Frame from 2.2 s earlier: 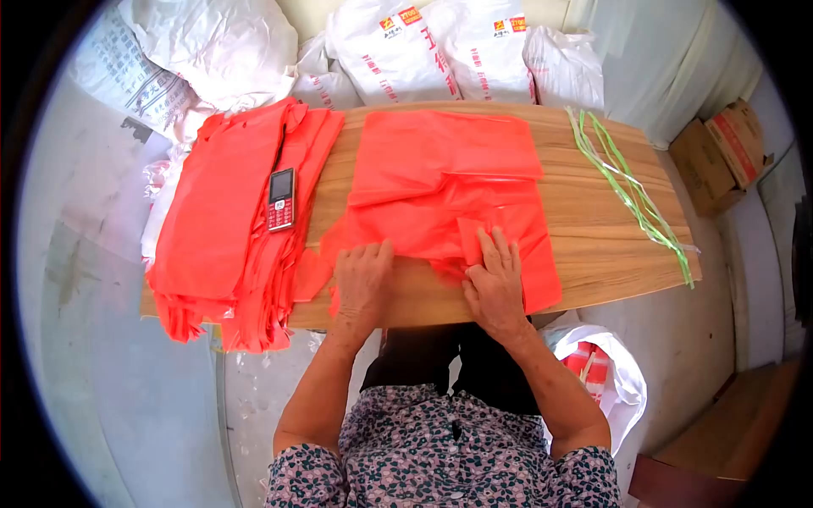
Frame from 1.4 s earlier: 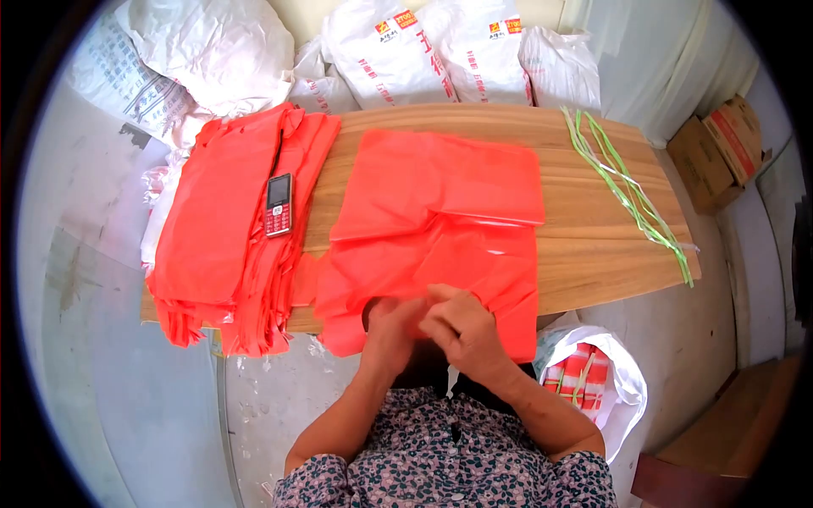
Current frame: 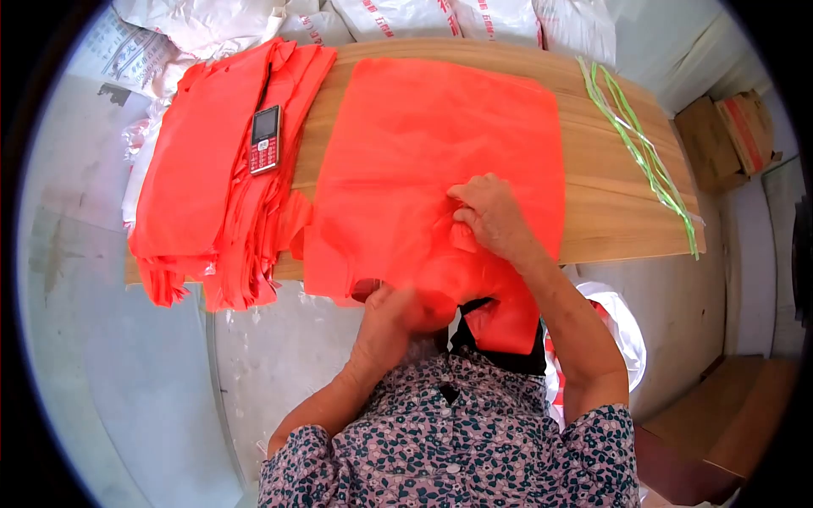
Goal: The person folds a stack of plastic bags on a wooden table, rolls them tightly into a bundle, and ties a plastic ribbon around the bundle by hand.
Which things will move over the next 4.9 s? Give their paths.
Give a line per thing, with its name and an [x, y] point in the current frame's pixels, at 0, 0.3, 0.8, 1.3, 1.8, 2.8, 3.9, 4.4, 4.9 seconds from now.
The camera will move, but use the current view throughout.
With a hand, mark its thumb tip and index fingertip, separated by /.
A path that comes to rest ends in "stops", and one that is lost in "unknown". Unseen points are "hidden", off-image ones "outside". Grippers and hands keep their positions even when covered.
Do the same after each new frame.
thin stack of red plastic bags: [438, 184] [443, 188] [444, 178] [439, 176] [440, 170] [454, 165] [434, 154] [424, 149] [409, 143]
left hand: [409, 289]/[418, 292] [431, 310]/[430, 289] [427, 304]/[429, 281] [414, 305]/[421, 297] [388, 272]/[382, 254] [410, 266]/[421, 256] [398, 272]/[412, 261] [401, 280]/[415, 266] [403, 280]/[415, 263]
right hand: [459, 216]/[455, 196] [497, 201]/[492, 195] [481, 296]/[463, 270] [448, 254]/[442, 240] [453, 222]/[446, 224] [446, 305]/[447, 292] [480, 175]/[500, 146] [440, 155]/[445, 134] [381, 131]/[381, 123]

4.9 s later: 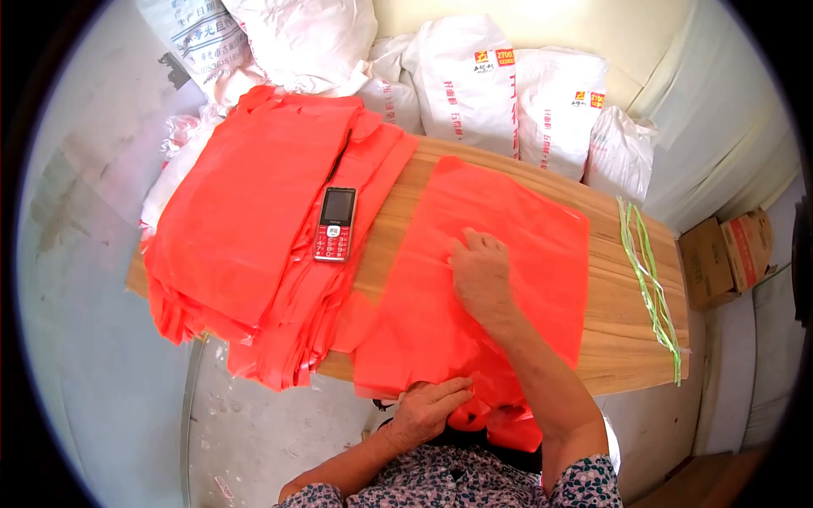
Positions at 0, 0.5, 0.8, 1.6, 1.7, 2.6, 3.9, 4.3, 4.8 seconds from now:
thin stack of red plastic bags: [483, 282] [480, 280] [477, 281] [481, 281] [484, 281] [496, 300] [506, 314] stops
left hand: [450, 402]/[466, 391] [447, 404]/[467, 390] [446, 406]/[466, 389] [446, 403]/[465, 390] [448, 401]/[466, 391] [447, 391]/[463, 385] [446, 386]/[459, 379] [449, 383]/[460, 379] [456, 342]/[465, 328]
right hand: [455, 256]/[457, 249] [433, 234]/[426, 231] [442, 228]/[432, 222] [433, 220]/[428, 217] [428, 221]/[420, 214] [501, 321]/[510, 301] [516, 353]/[510, 336] [482, 406]/[484, 382] [488, 404]/[488, 389]

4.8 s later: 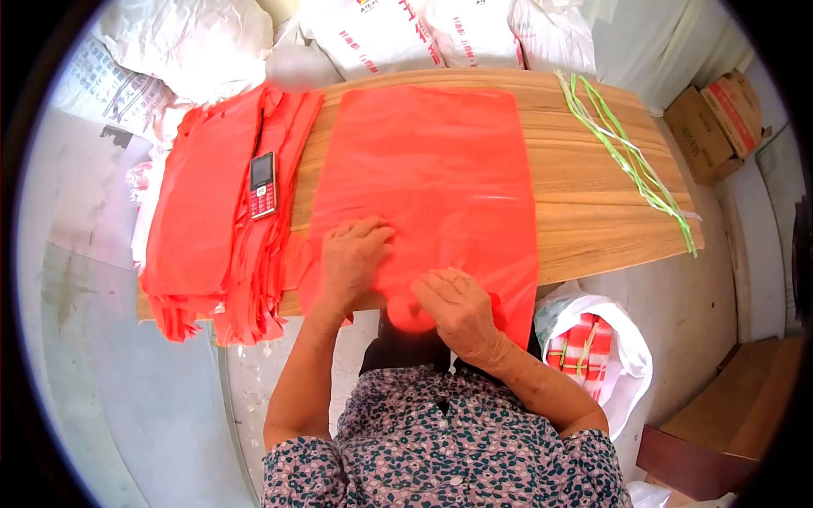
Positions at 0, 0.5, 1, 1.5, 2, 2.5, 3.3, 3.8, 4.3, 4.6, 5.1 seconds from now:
thin stack of red plastic bags: [426, 198] [429, 187] [429, 190] [423, 186] [426, 186] [426, 191] [419, 177] stops
left hand: [387, 248]/[391, 231] [439, 249]/[446, 217] [399, 232]/[414, 222] [398, 263]/[411, 247] [386, 279]/[400, 256] [376, 275]/[397, 259] [314, 209]/[314, 205] [382, 243]/[380, 236] stops
right hand: [431, 302]/[421, 284] [430, 308]/[421, 286] [428, 306]/[422, 286] [433, 290]/[419, 265] [440, 297]/[421, 266] [482, 282]/[464, 255] [488, 215]/[480, 211] [479, 217]/[482, 212] [468, 281]/[447, 257] [479, 284]/[457, 270] [518, 151]/[523, 141]

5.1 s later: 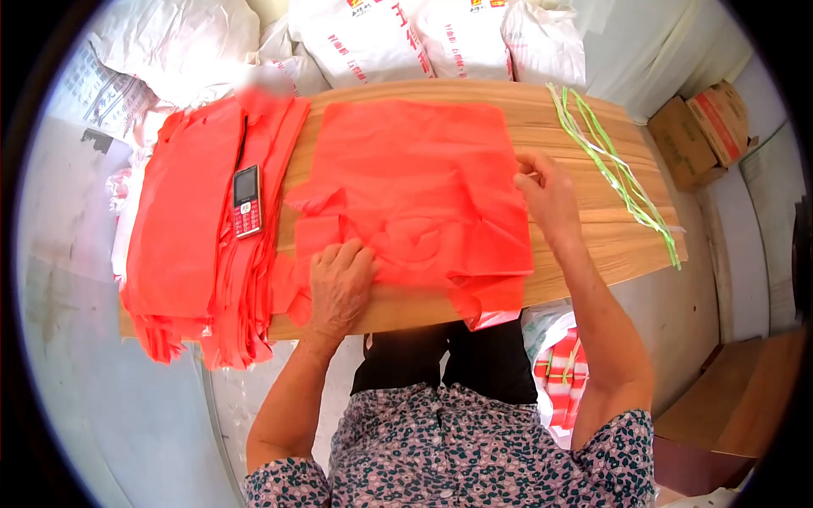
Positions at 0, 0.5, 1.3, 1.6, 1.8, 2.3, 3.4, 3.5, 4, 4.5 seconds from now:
thin stack of red plastic bags: [414, 198] [410, 196] [405, 194] [405, 196] [407, 196] [408, 197] [413, 195] [414, 195] [428, 195] [439, 196]
left hand: [374, 265]/[370, 254] [373, 266]/[370, 254] [369, 265]/[363, 250] [366, 263]/[361, 250] [365, 262]/[360, 251] [320, 271]/[316, 259] [405, 229]/[393, 217] [408, 223]/[397, 211] [404, 229]/[409, 215] [404, 221]/[409, 216]
right hand: [514, 174]/[519, 162] [448, 276]/[455, 259] [429, 217]/[431, 209] [430, 211]/[433, 210] [428, 212]/[430, 209] [436, 212]/[433, 205] [435, 206]/[433, 200] [434, 208]/[432, 201] [523, 218]/[519, 210] [508, 318]/[513, 308]

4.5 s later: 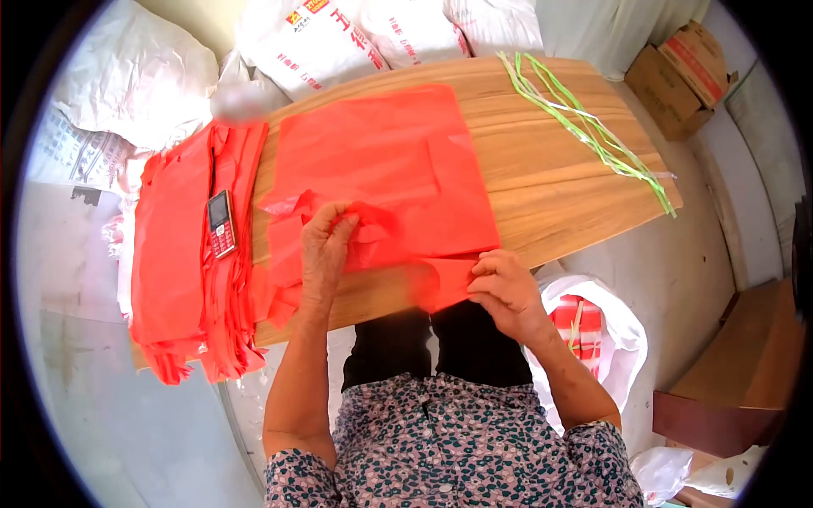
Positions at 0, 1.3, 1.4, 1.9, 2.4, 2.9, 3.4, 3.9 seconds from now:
thin stack of red plastic bags: [379, 183] [381, 182] [381, 182] [355, 189] [359, 185] stops
left hand: [353, 214]/[358, 209] [325, 251]/[317, 235] [307, 264]/[298, 248] [283, 285]/[275, 279] [287, 256]/[264, 238] [259, 214]/[254, 203] [256, 179]/[258, 170] [284, 206]/[268, 180]
right hand: [474, 293]/[474, 282] [507, 211]/[509, 200] [509, 227]/[511, 216] [478, 248]/[486, 242] [483, 237]/[488, 233] [483, 239]/[489, 237] [482, 238]/[487, 235] [480, 229]/[484, 221]

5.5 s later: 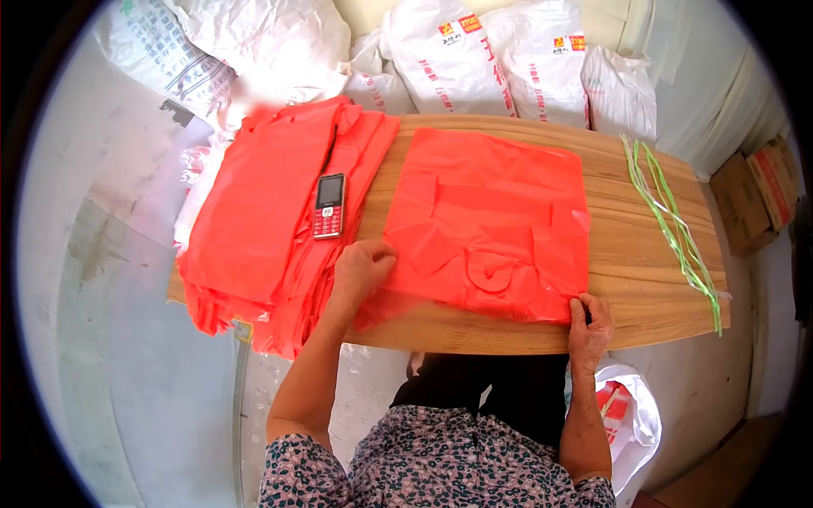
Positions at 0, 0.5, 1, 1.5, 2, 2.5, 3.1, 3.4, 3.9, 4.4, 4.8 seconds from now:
left hand: [388, 256]/[390, 244] [398, 246]/[389, 207] [385, 212]/[361, 184] [388, 272]/[391, 259] [383, 288]/[391, 267] [386, 255]/[390, 241] [416, 277]/[398, 267] [424, 273]/[421, 269] [384, 285]/[381, 271] [360, 291]/[361, 274] [394, 275]/[391, 247]
right hand: [577, 301]/[581, 299] [575, 302]/[580, 299] [575, 301]/[580, 297] [574, 281]/[578, 280] [538, 317]/[547, 295] [544, 305]/[542, 277] [558, 271]/[557, 258] [556, 276]/[558, 261] [569, 297]/[564, 280] [557, 320]/[555, 294] [533, 298]/[533, 276]

